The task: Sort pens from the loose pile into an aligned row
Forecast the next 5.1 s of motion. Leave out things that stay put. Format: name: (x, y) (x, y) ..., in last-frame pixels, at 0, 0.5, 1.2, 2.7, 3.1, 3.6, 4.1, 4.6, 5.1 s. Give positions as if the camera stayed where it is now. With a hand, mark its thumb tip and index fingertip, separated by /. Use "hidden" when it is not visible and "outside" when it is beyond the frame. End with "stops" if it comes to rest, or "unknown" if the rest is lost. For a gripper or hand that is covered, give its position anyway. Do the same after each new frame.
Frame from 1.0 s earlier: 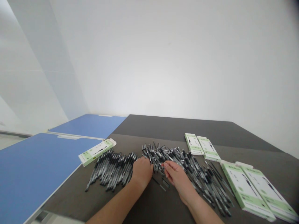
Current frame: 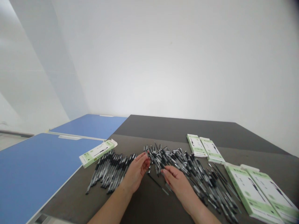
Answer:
clear pen with black grip: (164, 170) (162, 171) (162, 169) (131, 177) (135, 171) (135, 171) hidden hidden hidden
clear pen with black grip: hidden hidden hidden hidden hidden hidden hidden (167, 168) (159, 171)
thin black ink refill: (157, 184) (157, 184) (157, 184) (157, 184) (154, 179) (157, 177) (146, 158) (144, 159) (147, 159)
clear pen cap: (148, 156) (152, 159) (155, 163) hidden hidden hidden hidden hidden hidden
left hand: (148, 156)/(149, 154) (151, 160)/(153, 159) (154, 162)/(157, 160) (128, 180)/(133, 172) (132, 178)/(137, 169) (144, 185)/(148, 180) (147, 158)/(149, 159) (146, 158)/(148, 159) (148, 159)/(151, 158)
right hand: (162, 171)/(163, 177) (161, 174)/(159, 177) (162, 171)/(160, 177) (134, 181)/(131, 173) (161, 182)/(160, 183) (163, 183)/(162, 184) (167, 161)/(165, 165) (169, 167)/(167, 168) (162, 175)/(160, 176)

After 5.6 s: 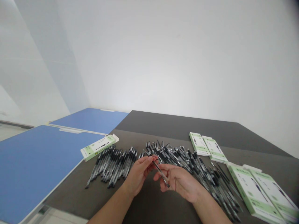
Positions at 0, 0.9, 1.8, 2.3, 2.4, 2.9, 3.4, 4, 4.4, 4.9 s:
clear pen with black grip: (162, 175) (158, 163) (167, 163) (168, 164) (168, 164) (162, 164) (161, 167) stops
small silver pen tip: hidden (152, 168) (152, 168) (156, 164) (154, 160) (150, 152) (149, 153) (152, 157) stops
left hand: (153, 159)/(157, 160) (136, 151)/(138, 150) (151, 161)/(152, 163) (155, 165)/(156, 167) (155, 161)/(155, 163) (146, 154)/(146, 152) (146, 155)/(147, 154) (151, 158)/(153, 157) (151, 159)/(153, 158) (152, 160)/(155, 160)
right hand: (167, 178)/(156, 171) (162, 167)/(162, 175) (168, 159)/(167, 166) (168, 159)/(167, 166) (168, 159)/(167, 165) (162, 165)/(159, 166) (160, 168)/(157, 168) (159, 168)/(155, 169) (159, 169)/(154, 172) (156, 173)/(157, 174)

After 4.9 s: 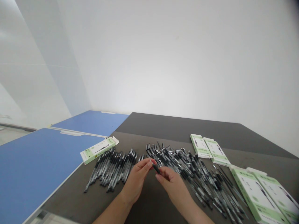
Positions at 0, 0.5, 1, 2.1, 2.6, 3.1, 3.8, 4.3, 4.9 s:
clear pen with black grip: (159, 172) (161, 179) (162, 181) (174, 177) (174, 175) (171, 175) (163, 172) (162, 173) (143, 175)
clear pen cap: hidden hidden hidden hidden (151, 162) (150, 154) (152, 162) (153, 161) hidden
left hand: (152, 163)/(155, 163) (153, 164)/(157, 166) (154, 164)/(158, 166) (157, 154)/(161, 156) (152, 163)/(152, 165) (151, 156)/(151, 153) (153, 162)/(153, 161) (151, 162)/(153, 160) (136, 170)/(139, 167)
right hand: (156, 176)/(157, 178) (157, 174)/(154, 183) (159, 173)/(155, 180) (167, 163)/(163, 169) (168, 162)/(163, 167) (165, 164)/(161, 170) (158, 172)/(158, 178) (158, 170)/(156, 177) (146, 173)/(148, 177)

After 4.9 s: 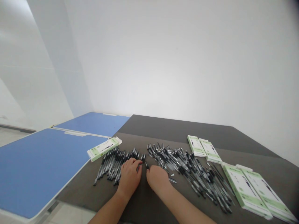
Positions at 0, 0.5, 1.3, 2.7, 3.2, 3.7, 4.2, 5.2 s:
clear pen with black grip: (148, 168) (141, 176) stops
thin black ink refill: hidden hidden (185, 178) (165, 168) (150, 154) (143, 150) stops
left hand: (140, 166)/(142, 164) (139, 165)/(142, 163) (140, 166)/(143, 164) (151, 163)/(154, 162) (148, 152)/(149, 153) (141, 148)/(141, 149) stops
right hand: (149, 169)/(150, 173) (166, 167)/(166, 171) (191, 184)/(190, 186) (176, 174)/(177, 181) (165, 170)/(165, 177) (166, 176)/(167, 183) (168, 175)/(168, 181) (167, 175)/(166, 180)

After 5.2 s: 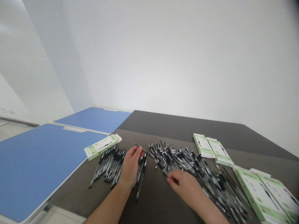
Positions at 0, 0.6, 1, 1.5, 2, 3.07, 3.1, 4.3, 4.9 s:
clear pen with black grip: (164, 170) (174, 164) (175, 164) (173, 164) (166, 173) (166, 169) (167, 170) (177, 175) (177, 169)
small silver pen tip: (156, 167) (156, 167) (157, 161) (156, 156) (154, 154) (157, 160) (157, 160) (166, 156) hidden
left hand: (143, 149)/(144, 150) (157, 164)/(158, 165) (157, 164)/(159, 165) (154, 156)/(154, 155) (151, 155)/(152, 154) (158, 162)/(161, 161) (158, 162)/(161, 162) (166, 156)/(170, 159) (164, 166)/(162, 167)
right hand: (171, 179)/(169, 184) (172, 167)/(169, 170) (173, 167)/(170, 165) (171, 170)/(166, 165) (167, 177)/(161, 172) (165, 175)/(164, 174) (165, 174)/(163, 176) (173, 166)/(168, 172) (177, 161)/(172, 166)

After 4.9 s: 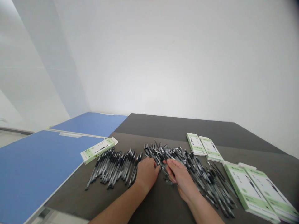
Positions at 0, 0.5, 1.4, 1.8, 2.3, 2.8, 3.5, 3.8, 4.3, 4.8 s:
clear pen with black grip: (168, 167) (168, 167) (160, 168) (160, 168) (155, 173) (142, 170) (142, 178) hidden hidden hidden
clear pen cap: (158, 167) (154, 164) (150, 159) (153, 161) hidden hidden hidden hidden hidden hidden
left hand: (158, 165)/(157, 167) (155, 164)/(155, 167) (150, 158)/(151, 158) (155, 160)/(156, 160) (139, 172)/(144, 167) (136, 175)/(140, 171) (134, 173)/(138, 167) (148, 167)/(153, 160) (147, 168)/(153, 161) (150, 164)/(154, 160)
right hand: (168, 160)/(165, 165) (168, 160)/(165, 165) (160, 170)/(157, 173) (159, 169)/(158, 176) (157, 177)/(153, 169) (146, 175)/(145, 169) (168, 162)/(168, 165) (170, 165)/(172, 166) (170, 166)/(171, 168) (166, 162)/(166, 168)

